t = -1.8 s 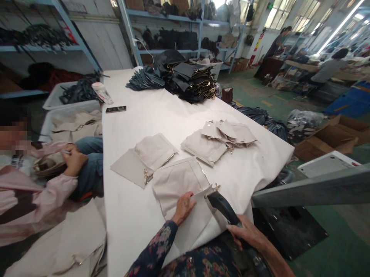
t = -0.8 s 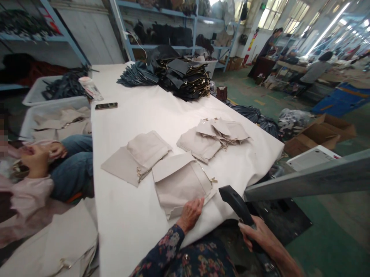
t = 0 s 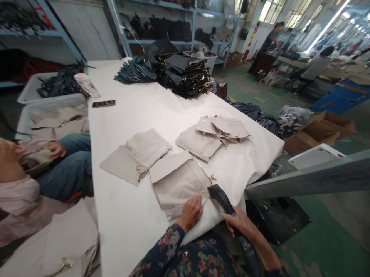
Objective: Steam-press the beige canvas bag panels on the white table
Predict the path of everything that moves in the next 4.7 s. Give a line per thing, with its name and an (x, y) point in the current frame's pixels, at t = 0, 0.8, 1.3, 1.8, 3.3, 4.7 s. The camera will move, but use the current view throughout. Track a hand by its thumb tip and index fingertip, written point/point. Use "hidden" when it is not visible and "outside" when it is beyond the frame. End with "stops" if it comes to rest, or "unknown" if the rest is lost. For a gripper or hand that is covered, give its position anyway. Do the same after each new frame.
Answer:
black handheld corded tool: (225, 204) (223, 197) (217, 207) (220, 193) (206, 189) (219, 173)
beige canvas bag panel: (180, 182) (179, 183) (180, 182) (179, 185) (201, 207) (186, 198)
left hand: (202, 207)/(203, 195) (201, 206)/(203, 196) (201, 207)/(202, 196) (190, 182)/(191, 174) (186, 187)/(191, 179) (170, 175)/(179, 165)
right hand: (222, 213)/(227, 218) (218, 203)/(224, 207) (213, 215)/(218, 219) (218, 205)/(223, 209) (203, 199)/(206, 200) (216, 182)/(221, 191)

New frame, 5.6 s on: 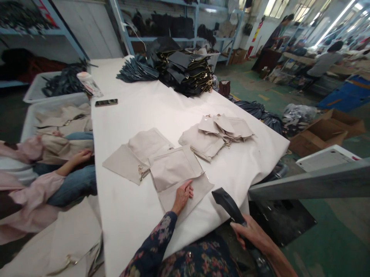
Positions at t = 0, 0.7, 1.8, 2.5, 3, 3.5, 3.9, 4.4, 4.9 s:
black handheld corded tool: (231, 208) (229, 189) (226, 192) (211, 193) (220, 195) (231, 197) (247, 212) (228, 231) (247, 211)
beige canvas bag panel: (180, 182) (182, 180) (184, 186) (185, 185) (187, 190) (190, 194) (189, 203) (194, 199) (196, 201)
left hand: (189, 187)/(193, 180) (190, 185)/(190, 177) (184, 183)/(186, 186) (181, 189)/(185, 187) (169, 159)/(168, 153) (180, 184)/(190, 175) (189, 227)/(198, 217) (203, 225)/(202, 229) (203, 227)/(209, 219)
right hand: (231, 222)/(237, 230) (225, 199)/(230, 207) (223, 205)/(230, 214) (208, 204)/(215, 209) unknown

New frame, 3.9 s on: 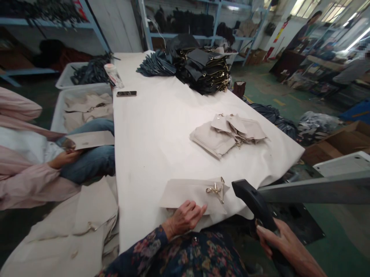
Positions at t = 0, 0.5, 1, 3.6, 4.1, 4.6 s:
black handheld corded tool: (257, 206) (238, 219) (258, 205) hidden hidden (239, 194)
beige canvas bag panel: (194, 197) (199, 194) (201, 196) (148, 131) stops
stack of beige canvas panels: (221, 136) (221, 136) (221, 136) (212, 134) (181, 177) (174, 186)
beige canvas bag panel: hidden hidden hidden (242, 130) (219, 174) (216, 180)
left hand: (198, 213)/(207, 206) (211, 214)/(209, 218) (212, 215)/(217, 209) (229, 141)/(231, 140) (202, 193)/(208, 189) (200, 164)/(201, 161)
right hand: (255, 224)/(264, 240) (244, 248)/(242, 252) (257, 221)/(262, 235) unknown

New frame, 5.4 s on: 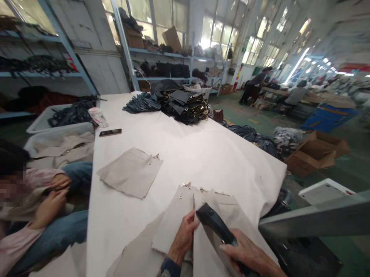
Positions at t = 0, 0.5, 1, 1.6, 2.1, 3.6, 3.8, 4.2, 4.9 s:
black handheld corded tool: (220, 229) (228, 230) (237, 232) (229, 244) hidden (247, 246) (264, 259) (262, 255) (218, 237)
beige canvas bag panel: (215, 237) (217, 245) (220, 254) (213, 263) (197, 249) (201, 248) (203, 245) (214, 245) (211, 255)

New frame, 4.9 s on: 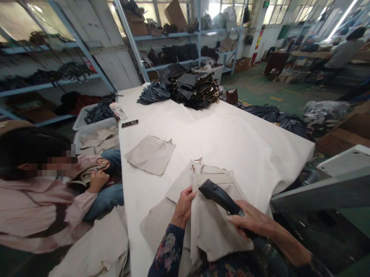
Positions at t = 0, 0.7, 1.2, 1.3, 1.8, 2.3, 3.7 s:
black handheld corded tool: (223, 200) (222, 205) (255, 192) (260, 194) (251, 198) (255, 196) (240, 197)
beige canvas bag panel: (219, 215) (221, 219) (226, 216) (227, 215) (225, 217) (228, 217) (224, 215)
left hand: (200, 192)/(202, 184) (204, 197)/(205, 189) (196, 194)/(198, 184) (204, 194)/(208, 182) (215, 204)/(220, 192) (215, 204)/(220, 192) (202, 199)/(206, 191)
right hand: (228, 218)/(233, 220) (224, 220)/(232, 223) (249, 198)/(258, 209) (254, 200)/(262, 213) (244, 198)/(252, 207) (250, 199)/(257, 208) (240, 208)/(250, 219)

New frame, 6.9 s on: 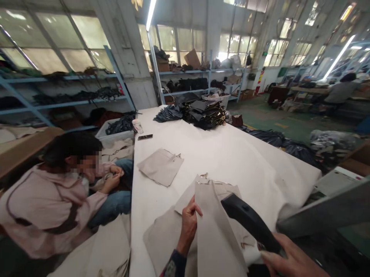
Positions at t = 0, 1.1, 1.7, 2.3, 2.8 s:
black handheld corded tool: (253, 224) (241, 208) (217, 214) (212, 195) (218, 189)
beige canvas bag panel: (219, 231) (216, 224) (214, 226) stops
left hand: (200, 213)/(200, 218) (182, 213)/(185, 210) (197, 215)/(196, 198) (201, 218)/(201, 198) (199, 218)/(199, 198)
right hand: (258, 249)/(258, 253) (240, 221)/(251, 233) (219, 229)/(228, 236) (211, 204)/(218, 213) (217, 197)/(223, 204)

